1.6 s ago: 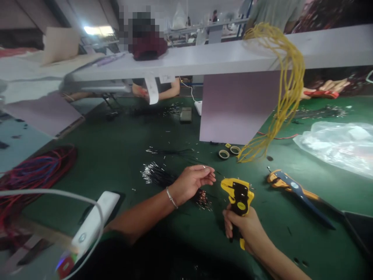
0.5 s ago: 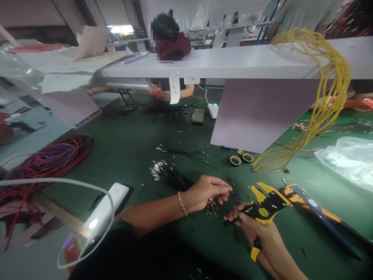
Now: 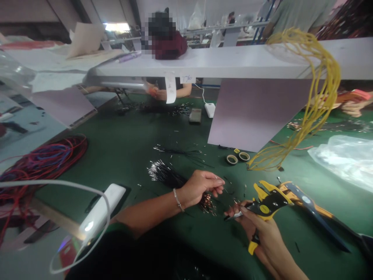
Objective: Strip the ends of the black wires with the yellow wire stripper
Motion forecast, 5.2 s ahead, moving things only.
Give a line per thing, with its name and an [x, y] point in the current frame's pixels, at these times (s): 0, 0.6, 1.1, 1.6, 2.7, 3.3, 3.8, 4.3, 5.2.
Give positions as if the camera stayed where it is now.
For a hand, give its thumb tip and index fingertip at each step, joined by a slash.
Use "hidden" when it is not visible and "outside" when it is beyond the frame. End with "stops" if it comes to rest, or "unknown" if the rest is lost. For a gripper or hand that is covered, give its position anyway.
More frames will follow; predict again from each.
yellow and black wire stripper: [269, 205] [275, 202] [261, 204] [249, 207] [244, 212] [239, 215] [244, 212] [246, 209] [255, 206]
thin black wire: [225, 185] [224, 177] [216, 166] [218, 168] [221, 173] [219, 171] [211, 164] [212, 163] [240, 189]
left hand: [227, 183]/[225, 185] [226, 176]/[224, 179] [216, 164]/[216, 167] [217, 165]/[217, 168] [220, 170]/[220, 174] [216, 168]/[220, 169] [212, 161]/[215, 162] [211, 160]/[214, 159] [234, 189]/[238, 187]
right hand: [242, 206]/[242, 206] [248, 204]/[249, 204] [240, 214]/[238, 210] [231, 223]/[230, 216] [224, 223]/[227, 226] [220, 226]/[223, 229] [223, 221]/[224, 221] [225, 221]/[225, 218] [234, 217]/[233, 211]

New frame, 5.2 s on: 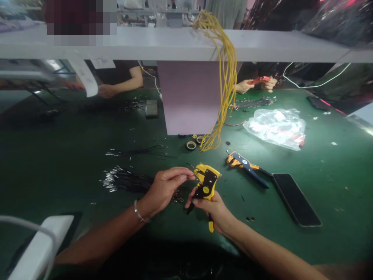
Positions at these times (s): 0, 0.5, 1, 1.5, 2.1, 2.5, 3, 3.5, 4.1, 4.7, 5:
thin black wire: [193, 175] [194, 174] [195, 176] [195, 176] [185, 166] [184, 169] [192, 178] [196, 183] [198, 184] stops
left hand: [188, 176]/[191, 174] [188, 178]/[192, 176] [189, 177]/[192, 175] [189, 176]/[193, 175] [178, 166]/[182, 165] [180, 167]/[182, 166] [187, 177]/[190, 175] [191, 183]/[196, 181] [194, 186]/[198, 185] stops
right hand: [193, 201]/[192, 196] [192, 203]/[192, 198] [192, 200]/[193, 197] [192, 197]/[194, 195] [196, 198]/[194, 193] [199, 201]/[195, 190] [198, 202]/[192, 194] [194, 197]/[192, 192] [192, 197]/[193, 194] [194, 198]/[197, 203] [194, 198]/[197, 205]

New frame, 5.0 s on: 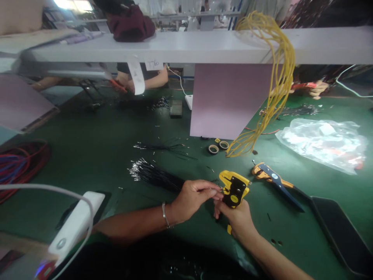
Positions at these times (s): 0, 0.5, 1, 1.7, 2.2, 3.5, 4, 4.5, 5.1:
yellow and black wire stripper: [235, 192] [233, 190] [235, 187] [242, 190] [243, 193] [246, 186] [244, 185] [241, 185] [237, 187]
thin black wire: [221, 190] [218, 187] [215, 183] [216, 189] [211, 187] [213, 183] [213, 183] [212, 183] [207, 175]
left hand: [219, 192]/[222, 191] [216, 189]/[220, 188] [216, 185]/[215, 185] [217, 190]/[216, 189] [215, 185]/[211, 188] [213, 183]/[214, 185] [213, 183]/[213, 185] [213, 182]/[212, 186] [208, 176]/[206, 177]
right hand: [215, 202]/[217, 210] [214, 201]/[216, 211] [215, 197]/[218, 200] [219, 195]/[220, 195] [218, 198]/[220, 199] [224, 192]/[224, 193] [223, 193]/[224, 193] [222, 194]/[222, 194] [219, 200]/[219, 196]

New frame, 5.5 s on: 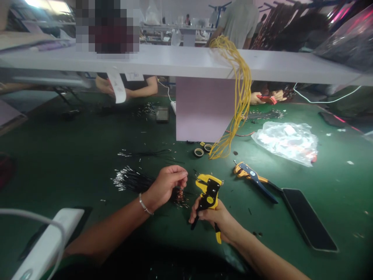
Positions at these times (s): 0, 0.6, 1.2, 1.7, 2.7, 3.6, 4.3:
yellow and black wire stripper: [210, 194] [209, 196] [210, 196] [210, 196] [210, 196] [207, 196] [217, 188]
left hand: [188, 174]/[186, 176] [193, 178]/[191, 182] [194, 179]/[192, 183] [194, 180]/[192, 184] [194, 180]/[191, 184] [192, 181]/[189, 183] [188, 175]/[186, 177]
right hand: [199, 216]/[196, 209] [195, 217]/[194, 211] [194, 212]/[196, 211] [194, 211]/[197, 211] [194, 210]/[199, 212] [194, 211]/[198, 213] [204, 205]/[203, 201]

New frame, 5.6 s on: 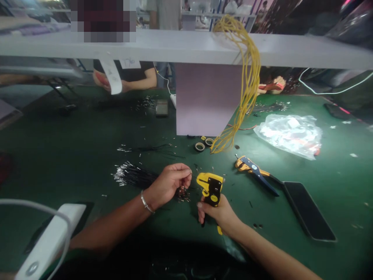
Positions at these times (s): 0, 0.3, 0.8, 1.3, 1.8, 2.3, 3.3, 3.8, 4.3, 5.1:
yellow and black wire stripper: [213, 191] [215, 192] [213, 194] [218, 189] [223, 183] [227, 182] [232, 176] [237, 175] [220, 164] [248, 162]
thin black wire: [192, 173] [196, 173] [196, 174] [192, 171] [196, 176] [202, 186] [192, 172] [191, 170] stops
left hand: [194, 172]/[193, 175] [195, 171]/[195, 174] [197, 174]/[194, 177] [193, 171]/[190, 173] [197, 177]/[195, 178] [202, 186]/[201, 187] [194, 172]/[192, 171] [192, 170]/[190, 170] [189, 167]/[187, 166] [191, 169]/[188, 167]
right hand: [197, 204]/[203, 207] [197, 203]/[202, 206] [199, 207]/[203, 208] [200, 201]/[205, 202] [205, 197]/[206, 193] [208, 192]/[208, 191] [217, 192]/[215, 185] [220, 190]/[219, 183] [207, 173]/[208, 169] [228, 171]/[230, 168]

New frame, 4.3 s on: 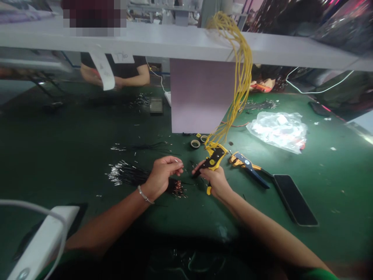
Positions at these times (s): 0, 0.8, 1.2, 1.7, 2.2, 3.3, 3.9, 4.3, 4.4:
yellow and black wire stripper: [214, 159] [240, 157] [230, 177] [228, 178] [206, 181] [203, 182] [208, 182] stops
thin black wire: [183, 165] [185, 166] [185, 166] [188, 167] [187, 165] [192, 174] [190, 170] stops
left hand: [184, 164]/[181, 163] [185, 165]/[183, 164] [186, 166]/[183, 165] [186, 167]/[184, 166] [187, 166]/[185, 165] [193, 175]/[191, 178] [189, 172]/[190, 173] stops
right hand: [201, 169]/[202, 165] [221, 166]/[223, 163] [213, 188]/[214, 182] [213, 193]/[211, 183] [196, 202]/[191, 192] [196, 205]/[188, 195] [204, 207]/[194, 196] stops

